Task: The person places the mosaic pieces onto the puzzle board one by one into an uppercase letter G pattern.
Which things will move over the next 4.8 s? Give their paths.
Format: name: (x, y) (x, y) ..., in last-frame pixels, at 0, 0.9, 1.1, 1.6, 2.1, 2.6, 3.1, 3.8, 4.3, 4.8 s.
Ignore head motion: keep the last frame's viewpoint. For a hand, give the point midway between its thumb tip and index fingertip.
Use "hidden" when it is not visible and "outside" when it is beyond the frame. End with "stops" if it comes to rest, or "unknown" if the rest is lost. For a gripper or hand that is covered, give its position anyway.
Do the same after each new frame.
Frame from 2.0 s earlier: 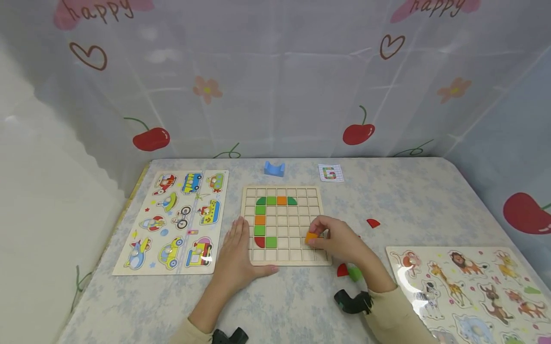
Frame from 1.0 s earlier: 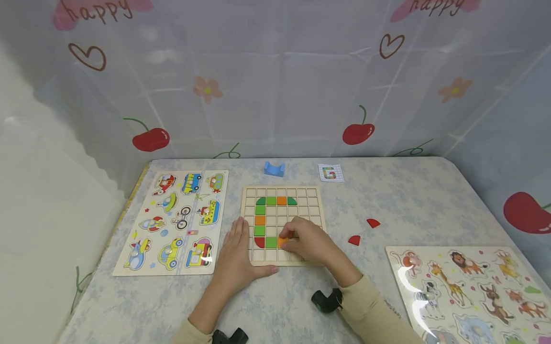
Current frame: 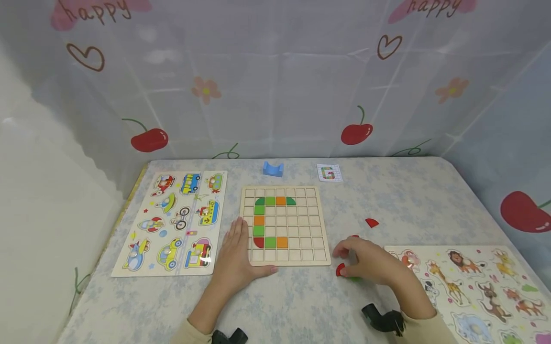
red quarter-circle mosaic piece: (341, 269) (345, 259) (346, 260) (348, 257) (349, 258) (332, 242) (296, 238) (293, 241) stops
right hand: (340, 265) (343, 260) (344, 261) (346, 259) (350, 261) (334, 245) (298, 241) (294, 246) (316, 242) (356, 277)

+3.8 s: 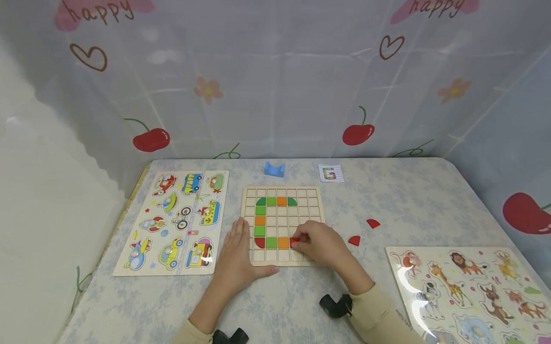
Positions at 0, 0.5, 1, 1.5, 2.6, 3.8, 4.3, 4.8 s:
green square mosaic piece: (356, 276) (356, 276) (357, 275) (349, 264) (294, 231) stops
right hand: (295, 247) (317, 243) (357, 278) (350, 265) (294, 232) (357, 243) (354, 243) (350, 240)

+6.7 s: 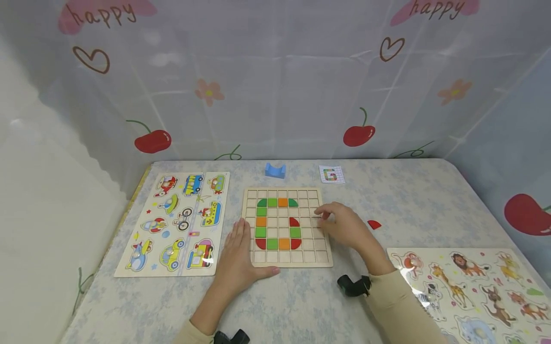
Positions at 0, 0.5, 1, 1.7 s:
red quarter-circle mosaic piece: (375, 225) (374, 224) (364, 221) (295, 211)
right hand: (318, 218) (370, 222) (362, 222) (296, 213)

